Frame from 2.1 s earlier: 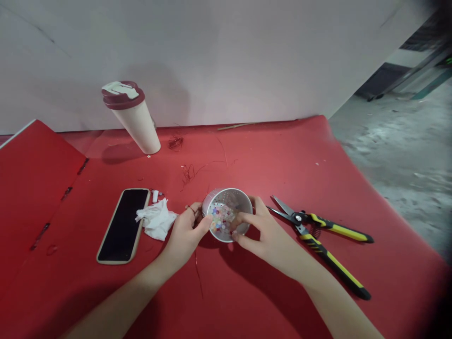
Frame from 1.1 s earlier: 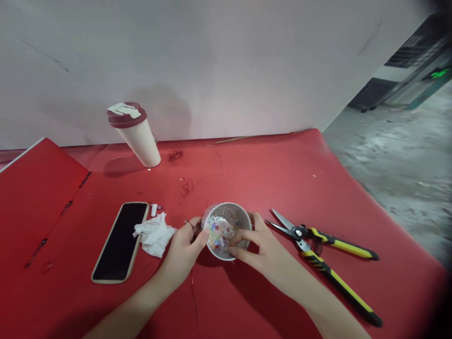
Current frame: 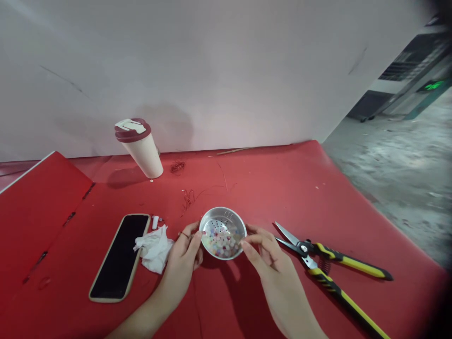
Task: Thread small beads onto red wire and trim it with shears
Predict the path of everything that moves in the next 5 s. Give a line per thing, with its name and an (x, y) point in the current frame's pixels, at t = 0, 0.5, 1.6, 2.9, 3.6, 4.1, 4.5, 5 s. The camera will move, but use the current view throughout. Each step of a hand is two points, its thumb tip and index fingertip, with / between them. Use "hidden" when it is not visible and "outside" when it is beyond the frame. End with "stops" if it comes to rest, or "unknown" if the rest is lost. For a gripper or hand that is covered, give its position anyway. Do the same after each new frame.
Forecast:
small bowl of colorful beads: (222, 234) (222, 233) (226, 210) stops
left hand: (203, 230)/(204, 226) (187, 230)/(194, 242) (229, 269)/(236, 289) (228, 268)/(241, 288) (230, 271)/(242, 295) stops
right hand: (242, 243)/(240, 249) (219, 277)/(218, 283) (230, 253)/(230, 255) (246, 242)/(247, 237) (243, 244)/(246, 239) stops

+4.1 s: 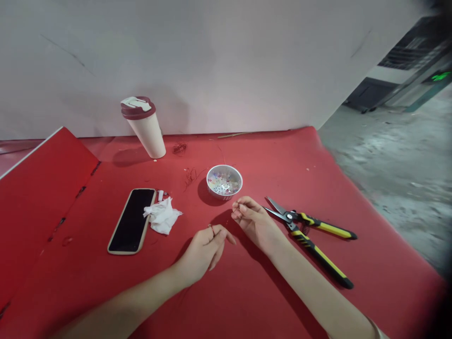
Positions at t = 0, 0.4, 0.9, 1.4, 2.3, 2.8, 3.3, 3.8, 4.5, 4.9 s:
thin red wire strand: (220, 232) (219, 231) (221, 233) (225, 228) (227, 224) (228, 225) (228, 223) (217, 215) (222, 219) (222, 224)
left hand: (226, 228)/(233, 246) (226, 228)/(234, 246) (228, 230)/(234, 247) (227, 229)/(236, 247) (223, 224)/(232, 233) (227, 226)/(233, 232) (225, 226)/(230, 231) (199, 210)/(210, 215) (209, 213)/(217, 225) (211, 213)/(217, 228)
right hand: (240, 207)/(241, 203) (239, 208)/(241, 204) (238, 208)/(242, 203) (236, 212)/(237, 210) (235, 207)/(237, 215) (238, 203)/(239, 210) (239, 202)/(240, 211) (245, 200)/(247, 209) (249, 196)/(244, 205) (239, 201)/(236, 214)

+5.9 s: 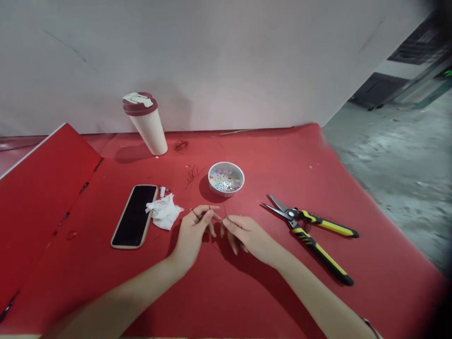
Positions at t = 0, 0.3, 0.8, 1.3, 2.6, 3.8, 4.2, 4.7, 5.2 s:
thin red wire strand: (220, 218) (221, 218) (221, 222) (221, 223) (214, 217) (231, 211) stops
left hand: (213, 210)/(217, 210) (218, 214)/(222, 211) (218, 215)/(221, 226) (219, 215)/(219, 229) (209, 202)/(214, 209) (230, 182)/(227, 196) (228, 179)/(229, 190) stops
right hand: (223, 219)/(224, 238) (222, 221)/(226, 242) (219, 226)/(220, 246) (219, 225)/(219, 246) (215, 236)/(212, 235) (221, 226)/(225, 227) (225, 218)/(224, 224) (221, 220)/(225, 228) (221, 218)/(221, 226)

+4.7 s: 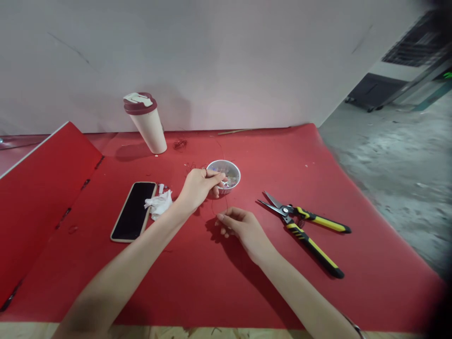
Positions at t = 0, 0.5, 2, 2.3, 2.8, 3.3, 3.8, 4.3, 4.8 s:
left hand: (225, 175)/(227, 184) (224, 174)/(225, 185) (218, 174)/(219, 183) (218, 170)/(222, 178) (218, 167)/(224, 176) (226, 177)/(225, 180) (226, 176)/(223, 185) (223, 174)/(223, 180) (223, 173)/(224, 181)
right hand: (216, 214)/(220, 222) (216, 212)/(216, 220) (215, 215)/(219, 227) (219, 213)/(223, 224) (223, 210)/(224, 220) (224, 210)/(224, 220) (223, 210)/(224, 221) (221, 209)/(222, 219) (220, 212)/(219, 210)

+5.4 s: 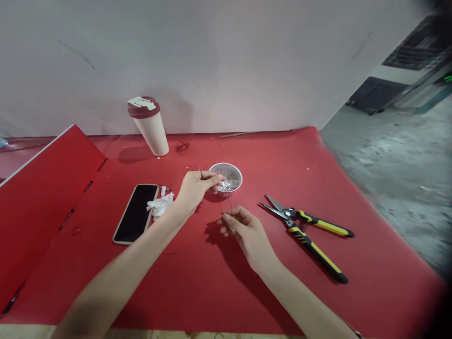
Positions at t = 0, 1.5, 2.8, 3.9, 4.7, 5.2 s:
thin red wire strand: (230, 207) (226, 209) (219, 214) (220, 219) stops
small bead: hidden hidden (221, 182) (235, 200) (239, 204) (240, 208)
left hand: (225, 176)/(225, 183) (220, 174)/(222, 182) (224, 180)/(223, 189) (238, 200)/(238, 205) (244, 203)/(243, 209) (246, 209)/(246, 213)
right hand: (223, 215)/(226, 220) (222, 213)/(221, 221) (215, 224)/(223, 233) (222, 220)/(221, 231) (223, 215)/(220, 229) (219, 218)/(231, 236)

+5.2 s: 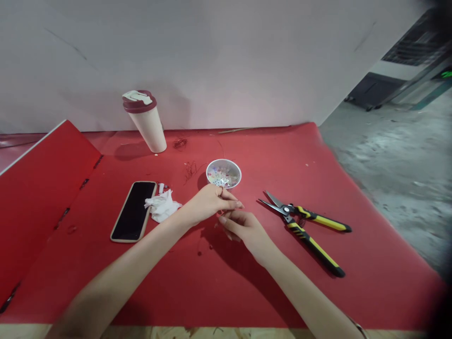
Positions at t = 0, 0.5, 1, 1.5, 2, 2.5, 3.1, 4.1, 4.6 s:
thin red wire strand: (220, 217) (221, 216) (223, 214) (234, 206) (235, 207) (233, 208) (232, 208) (230, 211) (233, 220)
left hand: (245, 206)/(245, 210) (246, 205)/(246, 208) (249, 204)/(247, 207) (235, 193)/(237, 202) (232, 226)/(224, 213) (227, 226)/(221, 219) (224, 225)/(220, 213) (224, 224)/(225, 227) (228, 225)/(225, 245)
right hand: (218, 215)/(229, 233) (219, 214)/(227, 231) (221, 214)/(223, 228) (232, 205)/(231, 215) (239, 203)/(236, 213) (238, 204)/(234, 212) (234, 206)/(234, 219) (232, 206)/(230, 218) (235, 203)/(235, 215)

